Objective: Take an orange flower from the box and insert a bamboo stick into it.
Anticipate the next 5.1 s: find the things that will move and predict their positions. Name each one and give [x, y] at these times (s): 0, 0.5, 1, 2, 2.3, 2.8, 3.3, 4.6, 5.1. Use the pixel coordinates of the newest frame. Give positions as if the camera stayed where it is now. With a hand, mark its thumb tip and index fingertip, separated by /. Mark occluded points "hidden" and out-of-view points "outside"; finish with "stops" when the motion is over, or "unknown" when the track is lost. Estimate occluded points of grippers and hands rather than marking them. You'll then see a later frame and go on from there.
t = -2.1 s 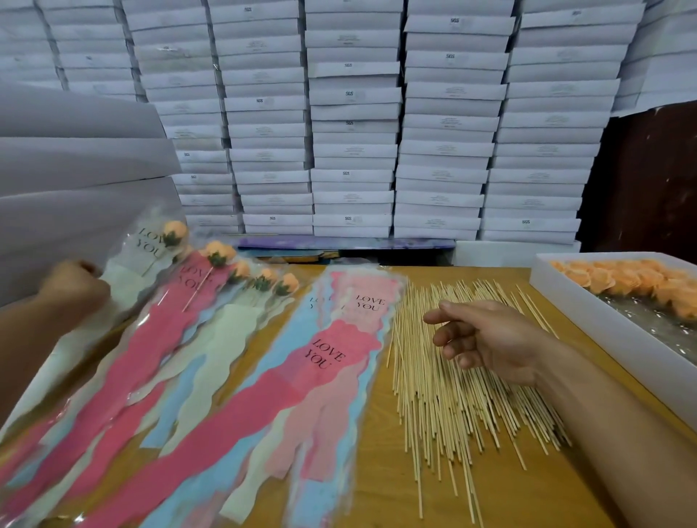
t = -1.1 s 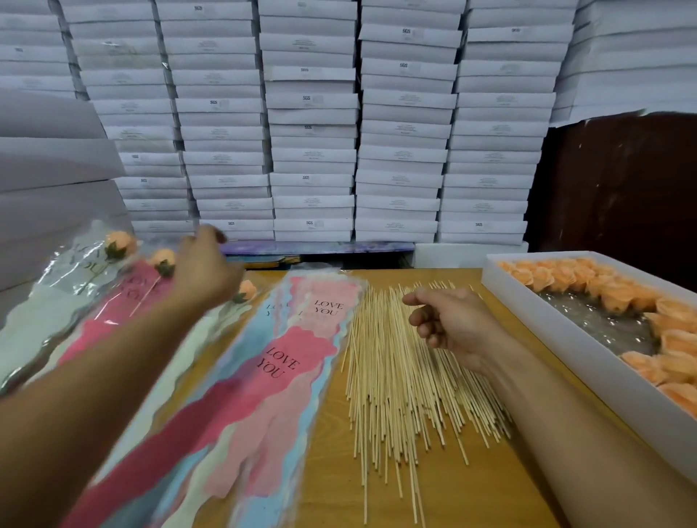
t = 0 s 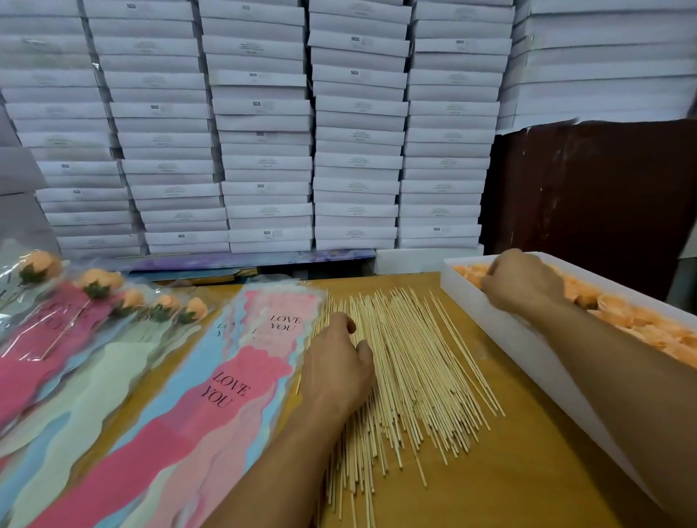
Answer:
orange flower head: hidden hidden hidden [475, 276] [407, 317] [350, 293] [342, 295] [320, 275] [322, 276]
left hand: [360, 333]/[353, 321] [366, 335]/[359, 326] [366, 337]/[360, 329] [385, 330]/[379, 301] [405, 334]/[397, 305] [354, 296]/[358, 314] [346, 298]/[350, 312] [315, 273]/[339, 279] [319, 273]/[335, 279]
right hand: [495, 283]/[495, 285] [544, 323]/[561, 316] [593, 321]/[580, 301] [488, 264]/[486, 280] [405, 303]/[407, 323] [372, 343]/[388, 331] [395, 341]/[392, 345] [348, 326]/[318, 327] [353, 328]/[322, 288]

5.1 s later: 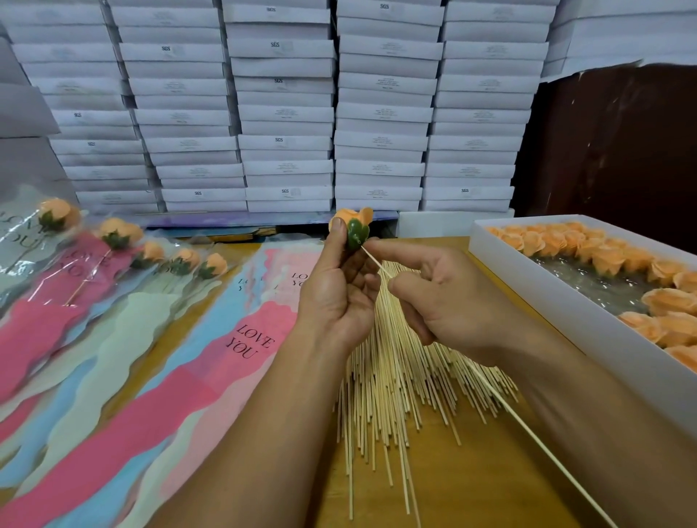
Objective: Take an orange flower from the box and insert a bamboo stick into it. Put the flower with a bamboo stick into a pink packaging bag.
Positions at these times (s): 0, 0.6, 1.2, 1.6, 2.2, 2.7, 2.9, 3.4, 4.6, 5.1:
orange flower head: [353, 224] [351, 225] [352, 225] [353, 227] [345, 237] [372, 235] [387, 229] [389, 238] [379, 242] [363, 277]
bamboo stick: [477, 376] [475, 375] [476, 374] [476, 376] [452, 376] [495, 376] [499, 379] [499, 383] [466, 384] [475, 395]
bright pink LOVE YOU packaging bag: [174, 403] [174, 403] [174, 403] [174, 403] [174, 403] [174, 403] [174, 403] [249, 353] [493, 465] [454, 463]
left hand: [350, 221]/[366, 228] [351, 222]/[368, 232] [353, 222]/[368, 232] [358, 225]/[369, 234] [353, 241]/[349, 245] [370, 244]/[380, 267] [377, 294]/[377, 289] [279, 324]/[280, 329] [365, 313]/[375, 309] [364, 324]/[359, 312]
right hand: [388, 278]/[355, 235] [388, 277]/[358, 232] [390, 276]/[360, 232] [389, 277]/[363, 235] [384, 282]/[362, 250] [403, 273]/[393, 282] [412, 267]/[402, 274] [413, 271]/[404, 277] [398, 285]/[392, 293] [391, 309]/[386, 323]

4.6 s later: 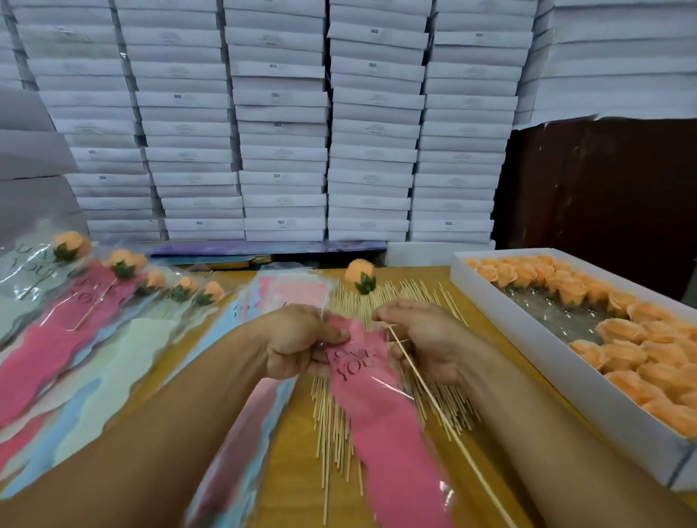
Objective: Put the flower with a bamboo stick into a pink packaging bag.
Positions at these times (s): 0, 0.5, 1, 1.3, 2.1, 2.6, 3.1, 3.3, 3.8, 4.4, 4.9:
orange flower head: [360, 275] [346, 306] [374, 282] [389, 249] [401, 230] [359, 242] [328, 250] [321, 258] [357, 293] [360, 316] [355, 358]
bamboo stick: [436, 405] [444, 415] [425, 403] [403, 349] [379, 321] [359, 367] [355, 374] [348, 379] [369, 418] [373, 415] [343, 428]
bright pink LOVE YOU packaging bag: [392, 441] [370, 450] [337, 461] [325, 464] [301, 464] [325, 467] [334, 449] [329, 445] [338, 450] [346, 450] [317, 480]
left hand: [347, 339]/[357, 335] [346, 349]/[341, 339] [343, 368]/[345, 361] [344, 363]/[346, 365] [345, 368]/[351, 366] [343, 341]/[341, 341] [336, 318]/[334, 320] [336, 316]/[331, 319] [360, 343]/[354, 344] [352, 323]/[350, 334] [353, 311]/[345, 326]
right hand: [377, 314]/[371, 321] [371, 336]/[366, 348] [382, 310]/[377, 317] [390, 272]/[384, 276] [403, 262]/[400, 257] [357, 275]/[353, 280] [342, 308]/[329, 302] [340, 297]/[323, 304] [364, 287]/[358, 284] [362, 290]/[356, 303] [356, 281]/[356, 336]

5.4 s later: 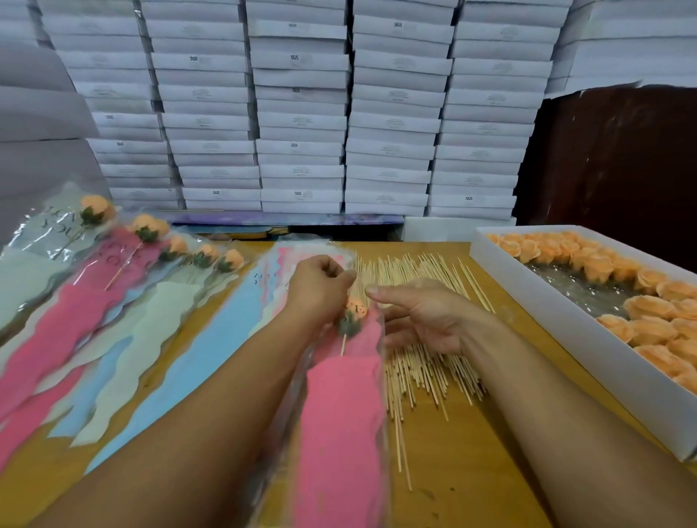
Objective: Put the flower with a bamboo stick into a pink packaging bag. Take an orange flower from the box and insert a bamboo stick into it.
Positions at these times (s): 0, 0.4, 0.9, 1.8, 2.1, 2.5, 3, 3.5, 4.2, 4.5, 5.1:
orange flower head: [352, 316] [341, 302] [325, 281] [394, 216] [303, 163] [163, 195] [169, 207] [199, 224] stops
bamboo stick: [343, 348] [354, 345] [342, 316] [386, 247] [298, 188] [154, 212] [150, 225] [178, 241] stops
bright pink LOVE YOU packaging bag: [343, 430] [393, 409] [407, 391] [375, 346] [280, 281] [107, 288] [63, 312] [148, 271] stops
left hand: [351, 269]/[343, 280] [330, 255]/[324, 266] [303, 241]/[302, 250] [376, 314]/[374, 317] [292, 257]/[281, 249] [134, 257]/[127, 250] [118, 272]/[93, 278] [167, 250]/[138, 222] [408, 277]/[401, 269] [420, 279]/[415, 271] [417, 284]/[413, 276]
right hand: [362, 295]/[366, 313] [357, 325]/[365, 339] [366, 364]/[370, 367] [367, 294]/[367, 288] [377, 260]/[362, 286] [369, 282]/[359, 296] [370, 286]/[361, 295] [383, 274]/[373, 280] [439, 257]/[436, 252] [526, 249]/[528, 255] [591, 290]/[606, 262]

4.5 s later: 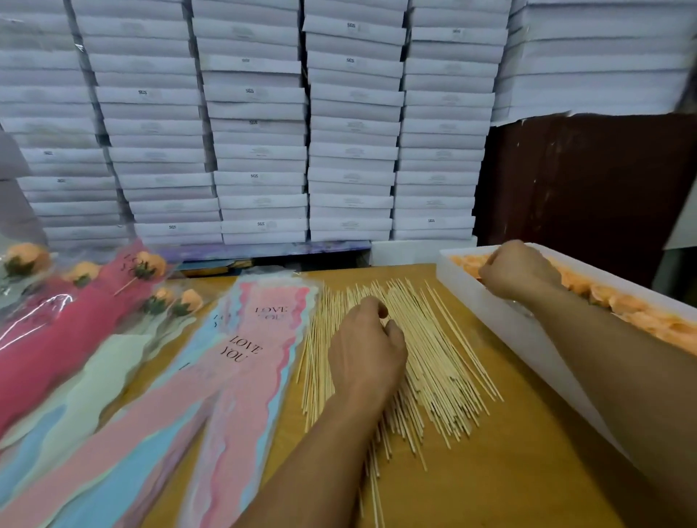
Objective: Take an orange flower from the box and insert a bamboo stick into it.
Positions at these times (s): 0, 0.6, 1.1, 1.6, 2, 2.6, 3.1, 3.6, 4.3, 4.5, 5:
orange flower head: hidden hidden [553, 276] [511, 247] [413, 301] [358, 294] [355, 295] [357, 295] [310, 276] stops
bamboo stick: hidden hidden hidden hidden hidden hidden hidden [418, 353] [433, 394] [417, 401] [429, 412]
left hand: [388, 313]/[383, 304] [386, 318]/[381, 309] [384, 319]/[382, 312] [393, 315]/[389, 311] [424, 322]/[404, 287] [368, 296]/[364, 312] [365, 296]/[361, 311] [368, 295]/[364, 312] [311, 270]/[330, 282] [307, 268]/[327, 278] [310, 267]/[323, 272]
right hand: [489, 272]/[491, 278] [552, 306]/[563, 278] [570, 284]/[566, 276] [520, 243]/[513, 240] [415, 290]/[420, 295] [390, 320]/[405, 331] [394, 316]/[392, 320] [407, 305]/[398, 310] [374, 312]/[359, 323] [358, 324]/[343, 341] [361, 325]/[330, 290]

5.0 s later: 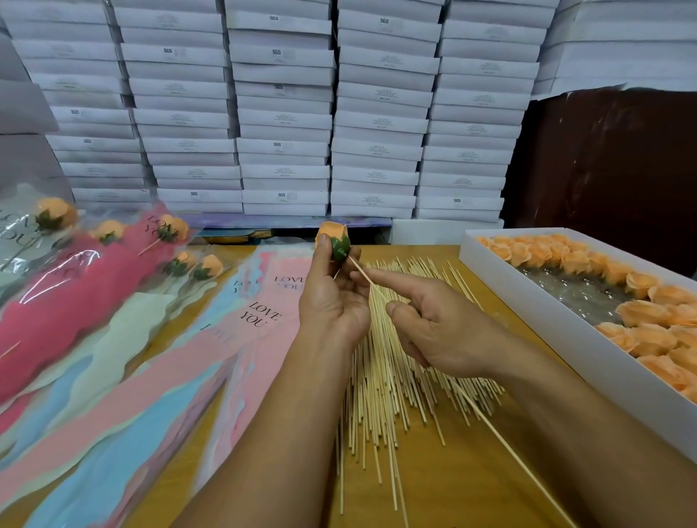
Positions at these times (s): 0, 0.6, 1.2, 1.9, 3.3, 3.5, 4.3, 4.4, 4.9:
orange flower head: [333, 240] [335, 240] [338, 239] [338, 239] hidden [342, 182] [387, 222] [388, 227] [387, 230]
bamboo stick: [455, 386] [455, 385] [462, 386] [462, 386] hidden [463, 339] [500, 365] [498, 368] [499, 380]

